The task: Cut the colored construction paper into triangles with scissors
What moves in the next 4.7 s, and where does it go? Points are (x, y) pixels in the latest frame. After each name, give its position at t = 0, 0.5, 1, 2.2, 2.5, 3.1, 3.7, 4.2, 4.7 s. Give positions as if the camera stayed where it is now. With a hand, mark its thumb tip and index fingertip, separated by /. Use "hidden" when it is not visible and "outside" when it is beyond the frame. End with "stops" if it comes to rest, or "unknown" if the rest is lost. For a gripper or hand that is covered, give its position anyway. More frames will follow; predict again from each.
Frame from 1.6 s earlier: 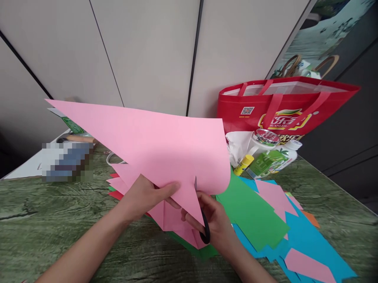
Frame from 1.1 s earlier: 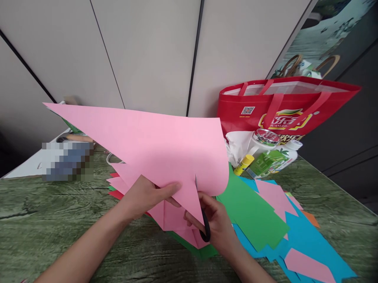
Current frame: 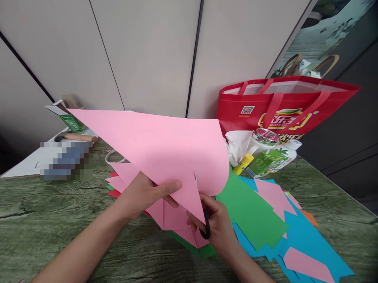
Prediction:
black-handled scissors: (204, 211) (205, 210) (206, 210) (206, 209) (207, 208) (207, 208) (208, 211) (208, 212) (207, 182)
pink paper sheet: (168, 152) (168, 148) (167, 149) (168, 152) (172, 155) (171, 155) (170, 155) (171, 156) (175, 162)
left hand: (180, 181)/(182, 176) (179, 181)/(181, 184) (180, 182)/(180, 188) (174, 176)/(176, 165) (175, 181)/(178, 170) (177, 180)/(179, 171) (176, 181)/(178, 173) (171, 169)/(172, 163) (173, 176)/(178, 172)
right hand: (183, 216)/(184, 205) (184, 213)/(186, 195) (184, 215)/(187, 196) (183, 213)/(187, 200) (184, 215)/(190, 196) (184, 216)/(188, 195) (188, 207)/(187, 196) (186, 209)/(188, 197) (189, 207)/(191, 192)

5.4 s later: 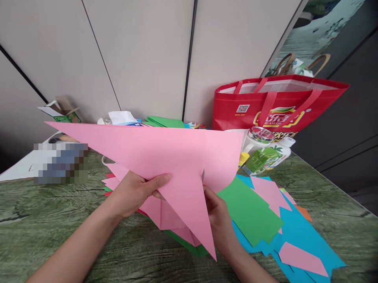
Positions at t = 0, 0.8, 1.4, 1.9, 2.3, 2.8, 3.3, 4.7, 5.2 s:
black-handled scissors: (203, 179) (203, 178) (203, 176) (203, 176) (203, 176) (207, 208) (206, 208) (189, 185) (188, 184)
pink paper sheet: (171, 162) (173, 164) (173, 164) (173, 164) (173, 164) (174, 163) (171, 164) (160, 191) (160, 191)
left hand: (170, 176)/(174, 173) (170, 177)/(175, 172) (171, 178)/(175, 172) (171, 177)/(175, 172) (171, 178)/(176, 175) (169, 177)/(174, 168) (163, 167)/(165, 157) (151, 191)/(151, 182) (151, 190)/(148, 171)
right hand: (183, 208)/(186, 190) (183, 211)/(189, 191) (183, 209)/(187, 192) (184, 207)/(187, 192) (184, 206)/(187, 191) (188, 203)/(187, 192) (187, 205)/(186, 196) (175, 217)/(177, 200) (174, 219)/(177, 201)

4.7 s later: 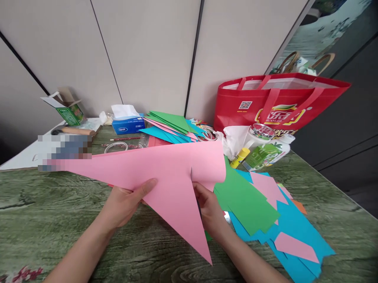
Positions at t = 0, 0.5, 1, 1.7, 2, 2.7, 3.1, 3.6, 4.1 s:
black-handled scissors: (192, 176) (191, 175) (191, 175) (193, 174) (193, 175) (199, 200) stops
left hand: (155, 180)/(155, 172) (155, 179)/(152, 162) (155, 180)/(153, 170) (158, 182)/(157, 176) (158, 181)/(156, 174) (159, 182)/(156, 174) (159, 182)/(156, 174) (159, 183)/(157, 174) (153, 178)/(151, 168)

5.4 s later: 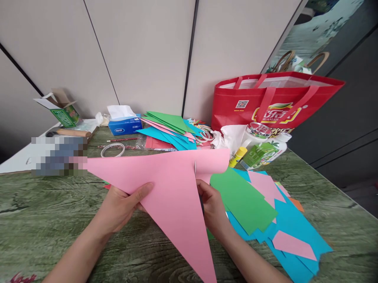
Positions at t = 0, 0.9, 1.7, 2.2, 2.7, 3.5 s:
right hand: (182, 200)/(184, 189) (183, 199)/(185, 187) (185, 197)/(188, 185) (185, 197)/(188, 188) (187, 196)/(189, 185) (187, 194)/(191, 192)

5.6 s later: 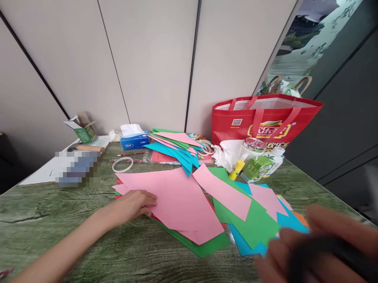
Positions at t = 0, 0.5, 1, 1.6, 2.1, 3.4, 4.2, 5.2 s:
black-handled scissors: (331, 255) hidden hidden (207, 190) (208, 191) (189, 207) stops
pink paper sheet: (176, 200) (176, 195) (175, 187) (175, 182) (164, 157) (162, 151) stops

